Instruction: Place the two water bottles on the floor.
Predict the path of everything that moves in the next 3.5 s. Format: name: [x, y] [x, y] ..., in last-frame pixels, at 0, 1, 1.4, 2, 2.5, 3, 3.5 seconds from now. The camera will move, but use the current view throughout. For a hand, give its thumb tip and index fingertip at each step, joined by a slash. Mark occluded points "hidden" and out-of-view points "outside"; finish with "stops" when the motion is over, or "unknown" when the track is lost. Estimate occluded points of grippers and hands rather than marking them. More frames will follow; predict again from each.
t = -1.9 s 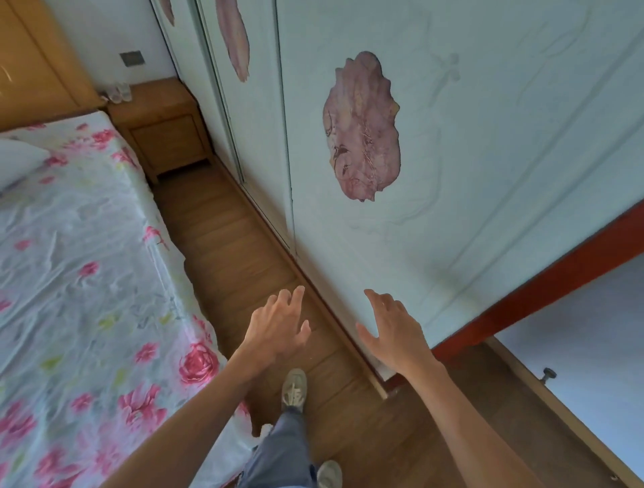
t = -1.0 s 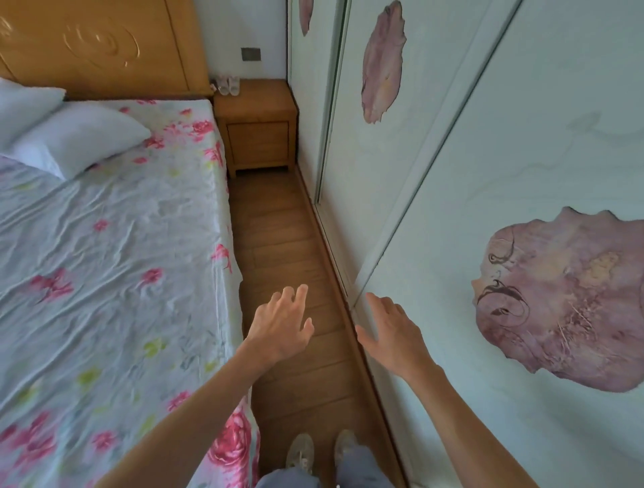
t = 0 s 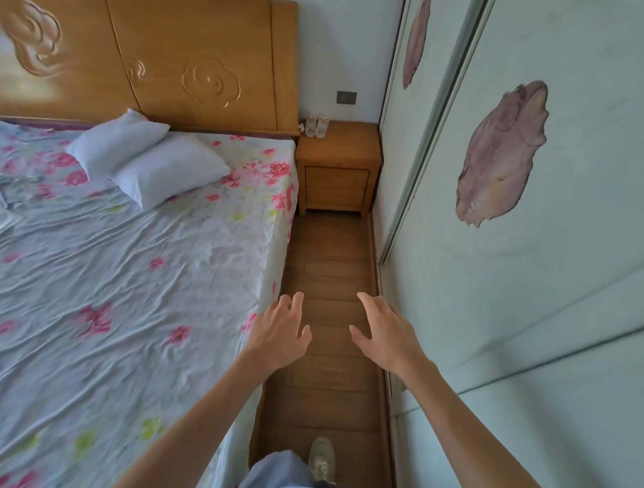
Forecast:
left hand: [314, 318]/[302, 285] [310, 193]/[304, 176] [309, 168]/[303, 156] [323, 128]/[315, 118] [320, 110]/[312, 101] [312, 95]/[306, 91] [309, 89]/[305, 85]
right hand: [349, 322]/[360, 288] [336, 198]/[345, 180] [336, 171]/[345, 156] [342, 132]/[346, 121] [340, 114]/[343, 105] [330, 97]/[333, 91] [331, 91]/[337, 87]

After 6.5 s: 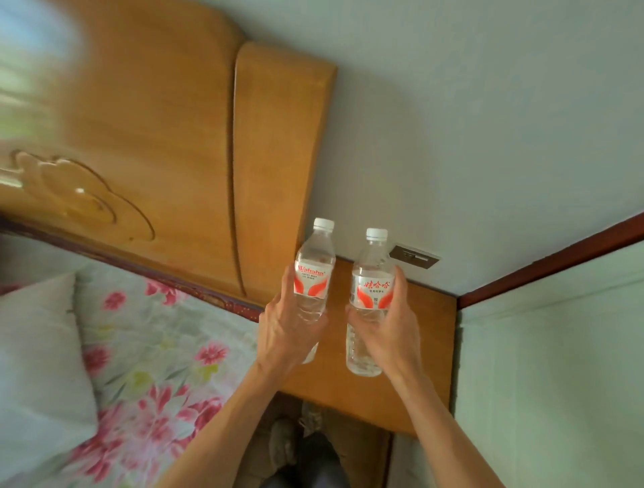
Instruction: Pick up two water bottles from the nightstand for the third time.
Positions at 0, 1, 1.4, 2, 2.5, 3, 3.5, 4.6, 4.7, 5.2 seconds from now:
clear water bottle with white cap and red label: [312, 287] outside outside hidden hidden hidden hidden hidden hidden hidden
clear water bottle with white cap and red label: [370, 300] [121, 314] outside hidden hidden hidden hidden hidden hidden hidden
left hand: [324, 309]/[290, 264] [49, 403]/outside unknown
right hand: [344, 305]/[386, 265] [75, 377]/[59, 270] outside unknown

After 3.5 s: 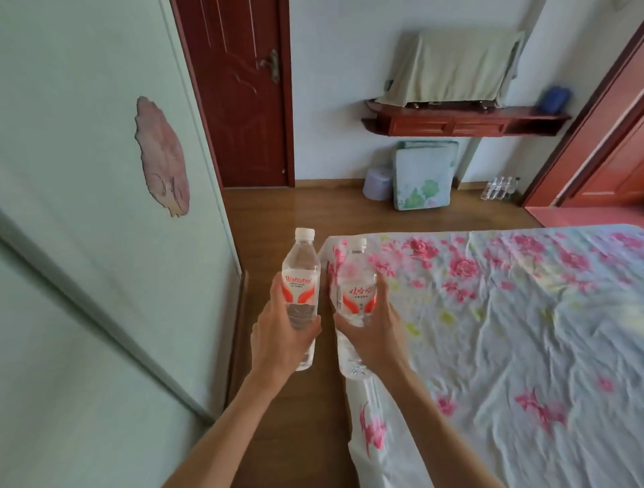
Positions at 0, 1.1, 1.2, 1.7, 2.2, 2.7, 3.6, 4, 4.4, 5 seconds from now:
clear water bottle with white cap and red label: [300, 295] [279, 194] [276, 187] [268, 162] [268, 134] [265, 120] [286, 93] [318, 92] [354, 88] [403, 93]
clear water bottle with white cap and red label: [356, 304] [320, 199] [316, 190] [305, 165] [298, 142] [296, 127] [309, 100] [338, 98] [373, 93] [417, 99]
left hand: [327, 315]/[287, 271] [297, 205]/[269, 181] [293, 197]/[266, 175] [283, 169]/[260, 151] [282, 140]/[260, 126] [277, 125]/[257, 113] [292, 99]/[281, 85] [324, 98]/[317, 86] [359, 95]/[353, 80] [406, 100]/[405, 86]
right hand: [332, 313]/[374, 265] [306, 204]/[331, 178] [301, 194]/[327, 169] [293, 169]/[313, 147] [287, 146]/[304, 128] [287, 130]/[302, 114] [300, 102]/[316, 91] [330, 99]/[348, 89] [365, 94]/[384, 85] [410, 98]/[431, 93]

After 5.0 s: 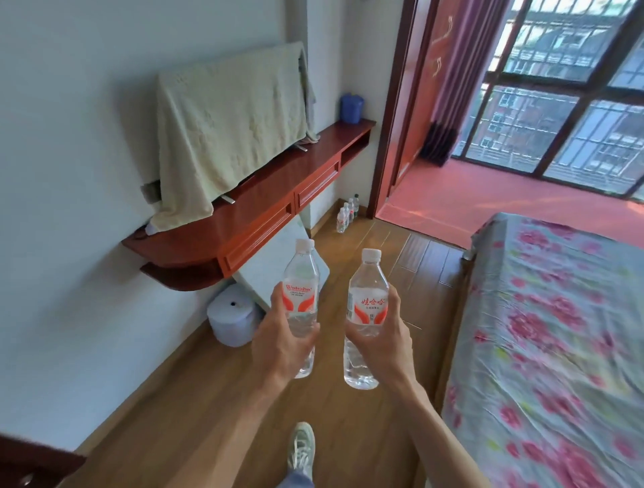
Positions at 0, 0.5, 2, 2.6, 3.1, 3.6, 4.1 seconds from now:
clear water bottle with white cap and red label: [300, 305] [346, 231] [402, 160] [390, 144] [383, 130] stops
clear water bottle with white cap and red label: [366, 316] [391, 244] [436, 163] [417, 141] [406, 122] [403, 120] [399, 127]
left hand: [325, 322]/[284, 280] [364, 249]/[338, 216] [414, 170]/[398, 150] [400, 151]/[385, 136] [390, 135]/[378, 123] [390, 131]/[377, 123] [394, 133]/[376, 131]
right hand: [340, 320]/[382, 281] [369, 244]/[410, 222] [424, 166]/[449, 149] [406, 144]/[426, 130] [396, 125]/[415, 111] [395, 124]/[409, 110] [396, 133]/[400, 119]

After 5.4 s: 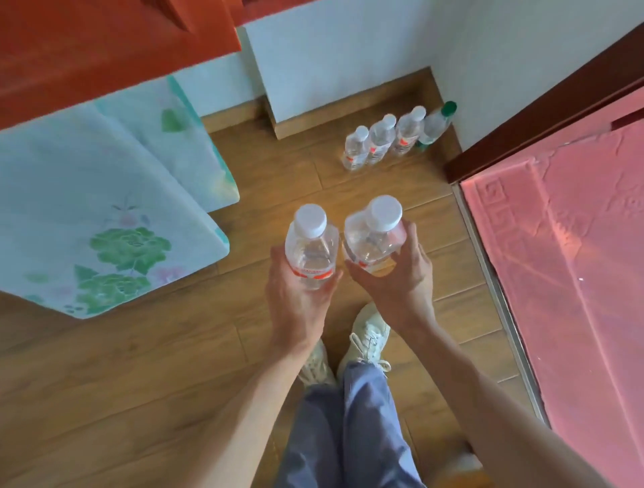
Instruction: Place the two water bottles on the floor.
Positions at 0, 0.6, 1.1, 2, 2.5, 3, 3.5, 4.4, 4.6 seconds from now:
clear water bottle with white cap and red label: [312, 252] [318, 223] [312, 190] [308, 163] stops
clear water bottle with white cap and red label: [372, 239] [377, 207] [350, 175] [332, 159] stops
left hand: [344, 267]/[301, 245] [341, 232]/[308, 220] [333, 198]/[304, 191] [324, 169]/[302, 165] [324, 171]/[302, 165] [321, 201]/[297, 184] [337, 270]/[326, 214] outside/[368, 287] outside/[515, 283]
right hand: [343, 263]/[381, 226] [358, 219]/[386, 199] [335, 189]/[358, 159] [320, 168]/[342, 147] [319, 170]/[340, 157] [336, 198]/[348, 178] [345, 263]/[355, 224] unknown

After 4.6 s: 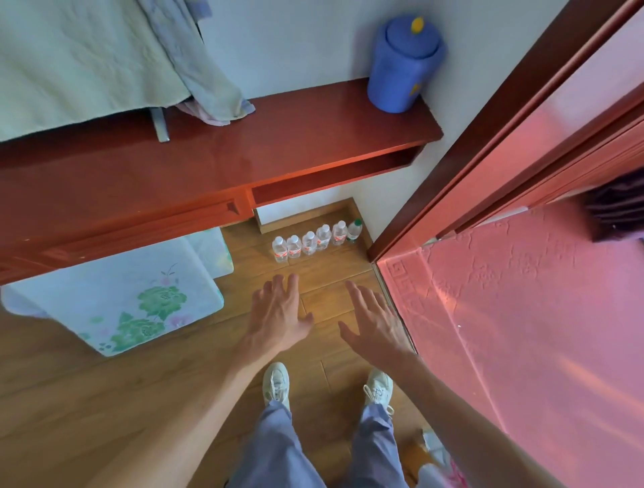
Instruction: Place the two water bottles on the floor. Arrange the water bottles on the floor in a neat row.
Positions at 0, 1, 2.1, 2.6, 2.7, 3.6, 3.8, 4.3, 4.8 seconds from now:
left hand: [315, 310]/[294, 272] [410, 296]/[380, 267] [376, 259]/[351, 240] [363, 263]/[342, 249] [359, 263]/[340, 250] [339, 225]/[336, 215] [339, 222]/[338, 216] [346, 225]/[345, 221] [342, 228]/[341, 221]
right hand: [337, 323]/[348, 281] [431, 300]/[429, 261] [402, 252]/[397, 224] [389, 260]/[385, 237] [383, 261]/[380, 240] [340, 223]/[337, 209] [341, 217]/[342, 209] [354, 223]/[358, 221] [355, 224]/[359, 223]

